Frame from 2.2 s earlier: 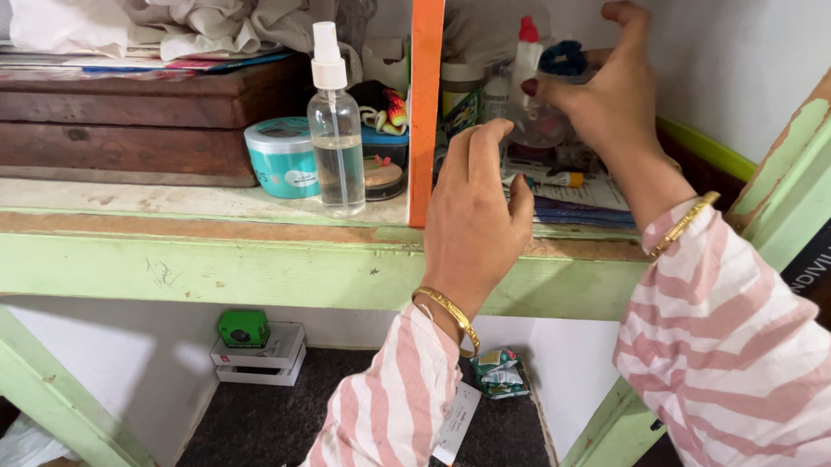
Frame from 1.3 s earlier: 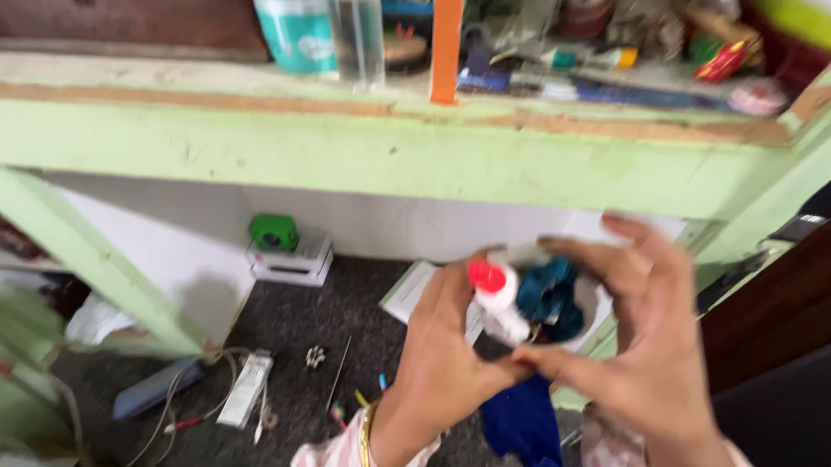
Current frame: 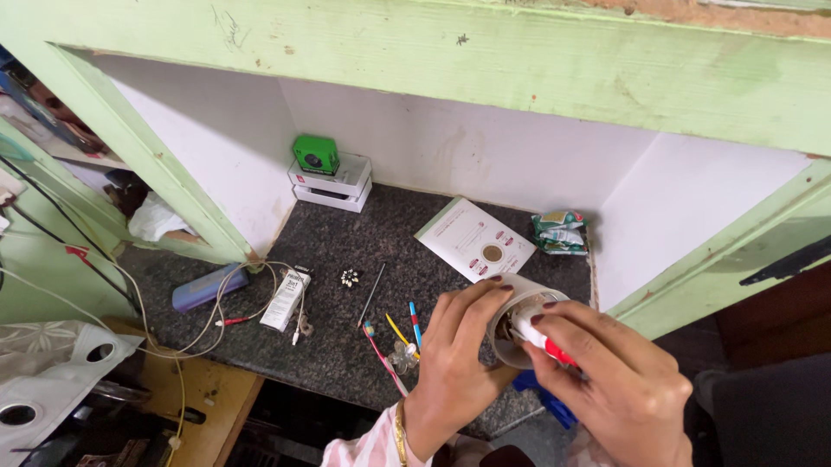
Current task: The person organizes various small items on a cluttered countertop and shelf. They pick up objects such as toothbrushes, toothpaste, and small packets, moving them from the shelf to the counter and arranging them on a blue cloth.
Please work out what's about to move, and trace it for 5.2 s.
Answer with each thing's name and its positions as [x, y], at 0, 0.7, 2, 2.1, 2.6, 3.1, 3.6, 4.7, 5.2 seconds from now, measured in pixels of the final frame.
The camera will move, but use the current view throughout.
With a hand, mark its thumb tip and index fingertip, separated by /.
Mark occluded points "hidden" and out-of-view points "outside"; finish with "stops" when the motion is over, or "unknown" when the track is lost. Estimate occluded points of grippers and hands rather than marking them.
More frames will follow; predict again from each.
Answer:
clear plastic cup with teal scrunchie: [526, 324] [483, 312] [456, 331] stops
white bottle with red cap: [540, 332] [475, 309] hidden hidden hidden hidden hidden [449, 325] [449, 325]
purple and green sachet: outside outside outside outside outside outside outside [740, 215] [616, 333]
blue cloth: [545, 396] [545, 396] [545, 396] [545, 396] [545, 396] [545, 396] [545, 396] [545, 396] [559, 347]
left hand: [523, 350]/[503, 289] [488, 333]/[469, 279] [450, 331]/[460, 295] [465, 323]/[477, 288] [601, 173]/[644, 118] [644, 16]/outside [620, 11]/outside [617, 51]/[643, 19] [570, 399]/[591, 381]
right hand: [534, 336]/[548, 314] [467, 353]/[472, 277] [466, 339]/[476, 285] [480, 332]/[492, 278] [718, 202]/[737, 154] outside outside [773, 218]/[772, 200] [627, 339]/[633, 328]

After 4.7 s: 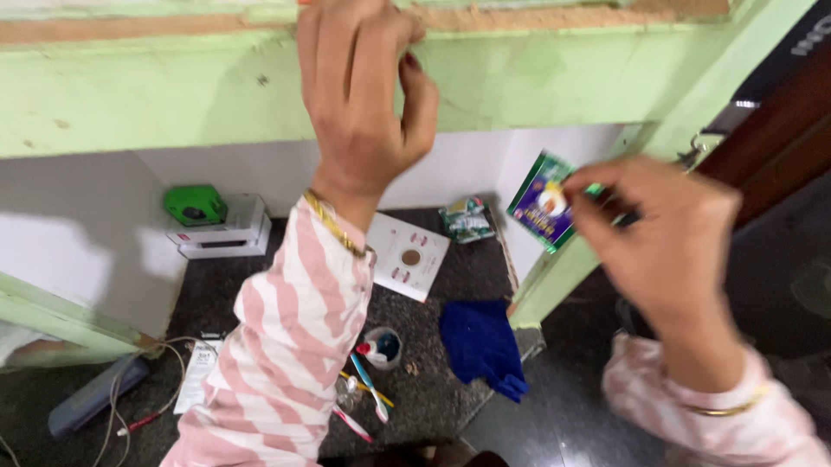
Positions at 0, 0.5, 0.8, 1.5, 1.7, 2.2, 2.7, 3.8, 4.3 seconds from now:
purple and green sachet: [551, 201] [517, 300] [531, 312] [519, 302] [519, 306] [513, 333] stops
blue cloth: [480, 342] [477, 324] [471, 337] [466, 331] [468, 333] [445, 359] stops
left hand: [408, 68]/[413, 39] [496, 369]/[510, 346] [469, 379]/[475, 373] [473, 377]/[475, 367] [469, 349]/[471, 331] [439, 261]/[444, 225] [403, 91]/[398, 3] [443, 104]/outside [412, 165]/[398, 61]
right hand: [583, 192]/[578, 177] [527, 302]/[530, 290] [540, 315]/[538, 304] [527, 305]/[543, 298] [516, 301]/[529, 288] [503, 238]/[511, 221] outside outside [499, 255]/[503, 124]

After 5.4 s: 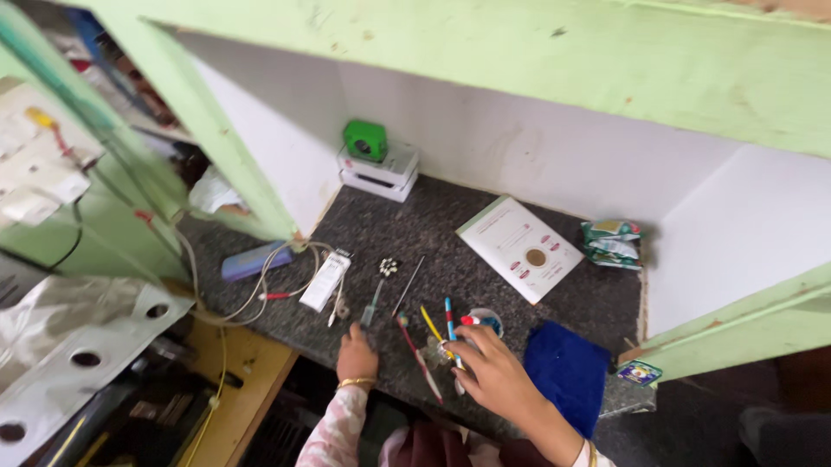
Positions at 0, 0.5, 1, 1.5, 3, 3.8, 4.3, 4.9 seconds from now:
syringe with dark blue plunger: [367, 315] [383, 329] stops
clear zip bag of cotton swabs: outside outside outside outside outside [546, 338] [558, 344] [563, 349]
wooden cotton swab: outside outside outside outside outside [635, 309] [616, 342] [580, 343]
left hand: [369, 338]/[356, 322] [509, 300]/[514, 282] [650, 271]/[671, 245] [596, 259]/[608, 238] [588, 283]/[596, 240] [536, 325]/[554, 300] [535, 330]/[570, 307] [559, 336]/[568, 293]
right hand: [457, 373]/[449, 347] [530, 333]/[525, 305] outside outside outside [654, 334]/[641, 310] [665, 356]/[662, 336] [607, 348]/[602, 328]

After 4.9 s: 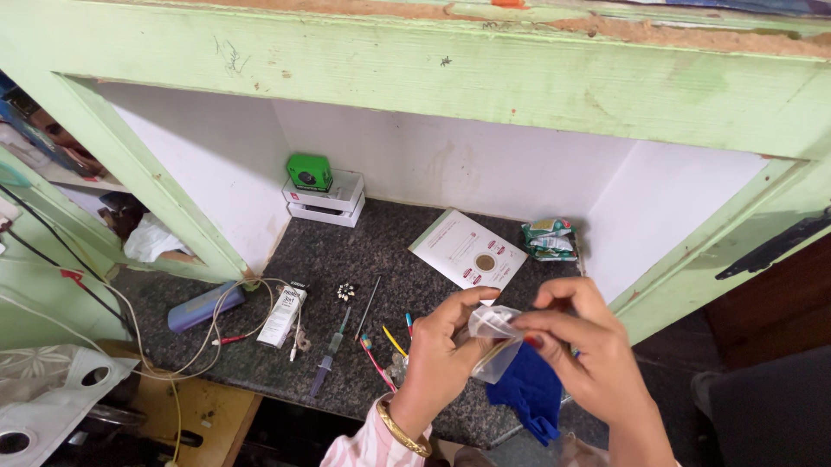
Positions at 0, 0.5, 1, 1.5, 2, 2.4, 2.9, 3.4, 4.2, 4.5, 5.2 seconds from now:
clear zip bag of cotton swabs: [493, 342] [492, 330] [514, 317] [513, 329] [499, 301] [497, 331] [510, 348] [506, 359] [493, 366] [488, 349] [486, 331]
left hand: [491, 332]/[493, 292] [500, 334]/[493, 302] [478, 328]/[474, 322] [482, 339]/[478, 329] [469, 324]/[467, 318] [485, 321]/[486, 316] [501, 334]/[498, 328] [499, 345]/[490, 339] [478, 351]/[475, 346] [459, 335]/[461, 332] [469, 353]/[466, 339]
right hand: [528, 335]/[521, 316] [531, 330]/[532, 297] [543, 323]/[546, 280] [545, 293]/[543, 286] [499, 346]/[522, 297] [521, 343]/[518, 315] [519, 347]/[522, 339] [520, 355]/[533, 350] [528, 360]/[535, 353] [527, 347]/[531, 341] [486, 357]/[495, 353]

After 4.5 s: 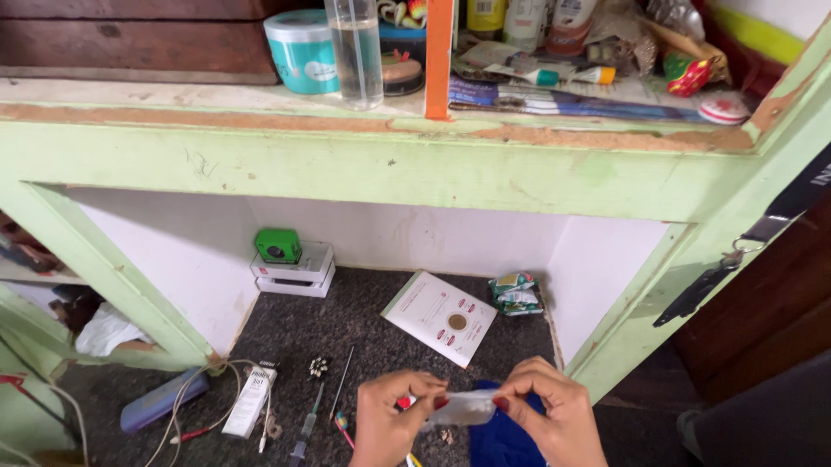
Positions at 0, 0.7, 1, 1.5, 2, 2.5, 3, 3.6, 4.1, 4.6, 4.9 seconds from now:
clear zip bag of cotton swabs: [464, 407] [465, 386] hidden hidden hidden hidden hidden hidden hidden [464, 398] [464, 398]
white tube with teal cap: [527, 74] [527, 74] [527, 74] [527, 74] [512, 60] [504, 63] [497, 66] [574, 127] [537, 88] [535, 88] [544, 91]
flattened grey tube: [530, 62] [530, 62] [530, 62] [530, 62] [543, 62] [552, 52] [552, 64] [549, 89] [471, 75] [472, 75] [481, 78]
white tube with orange cap: [592, 74] [592, 74] [592, 74] [592, 74] hidden hidden hidden hidden hidden [597, 81] [581, 40]
left hand: [433, 396]/[435, 393] [449, 411]/[446, 397] [460, 385]/[456, 361] [519, 145]/[531, 107] [483, 85]/[509, 45] [550, 83]/[523, 6] [482, 69]/[480, 61] [554, 125]/[553, 100] [511, 91]/[512, 72] [512, 92]/[511, 70] [519, 97]/[518, 74]
right hand: [498, 401]/[502, 396] [467, 413]/[475, 408] [477, 388]/[482, 381] [604, 138]/[604, 126] [550, 79]/[540, 49] [591, 53]/[585, 39] [548, 76]/[556, 55] [587, 93]/[579, 73] [595, 81]/[591, 61] [603, 88]/[607, 70] [614, 42]/[616, 30]

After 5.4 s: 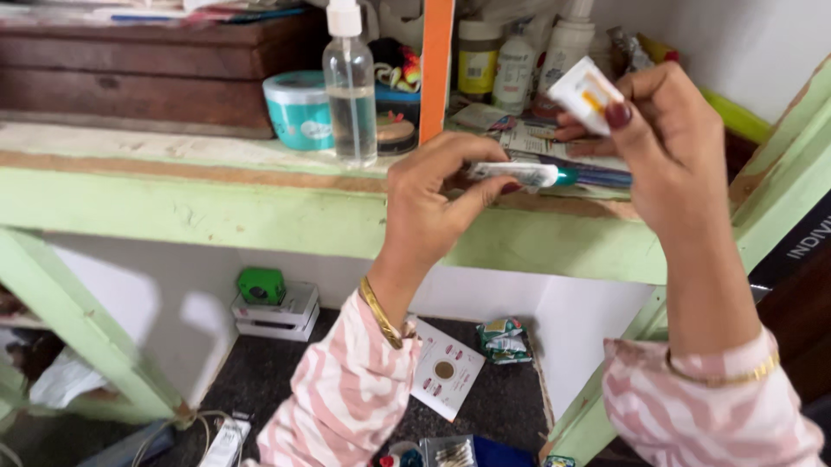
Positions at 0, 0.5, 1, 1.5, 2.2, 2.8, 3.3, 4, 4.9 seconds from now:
white tube with teal cap: [526, 174] [403, 366] [345, 456] outside hidden hidden hidden hidden hidden
flattened grey tube: [478, 170] [388, 364] [341, 461] outside hidden hidden hidden hidden hidden
white tube with orange cap: [588, 99] [440, 369] [351, 448] outside hidden hidden hidden hidden hidden
black hair clip: hidden hidden hidden hidden [584, 121] [584, 121] [598, 117] [632, 73] [516, 110]
small purple trinket: hidden hidden hidden hidden hidden [514, 110] [541, 98] [531, 84] hidden
left hand: [509, 177]/[501, 153] [429, 369]/[414, 331] [340, 458]/[340, 444] outside/[330, 466] [386, 416]/[382, 398] [535, 296]/[542, 255] [521, 113]/[540, 77] [514, 92]/[527, 79] [515, 113]/[517, 104]
right hand: [616, 108]/[611, 110] [462, 365]/[458, 355] [363, 458]/[357, 444] outside/[339, 456] [402, 423]/[388, 398] [564, 302]/[557, 267] [632, 119]/[600, 105] [644, 69]/[642, 51] [600, 116]/[578, 108]

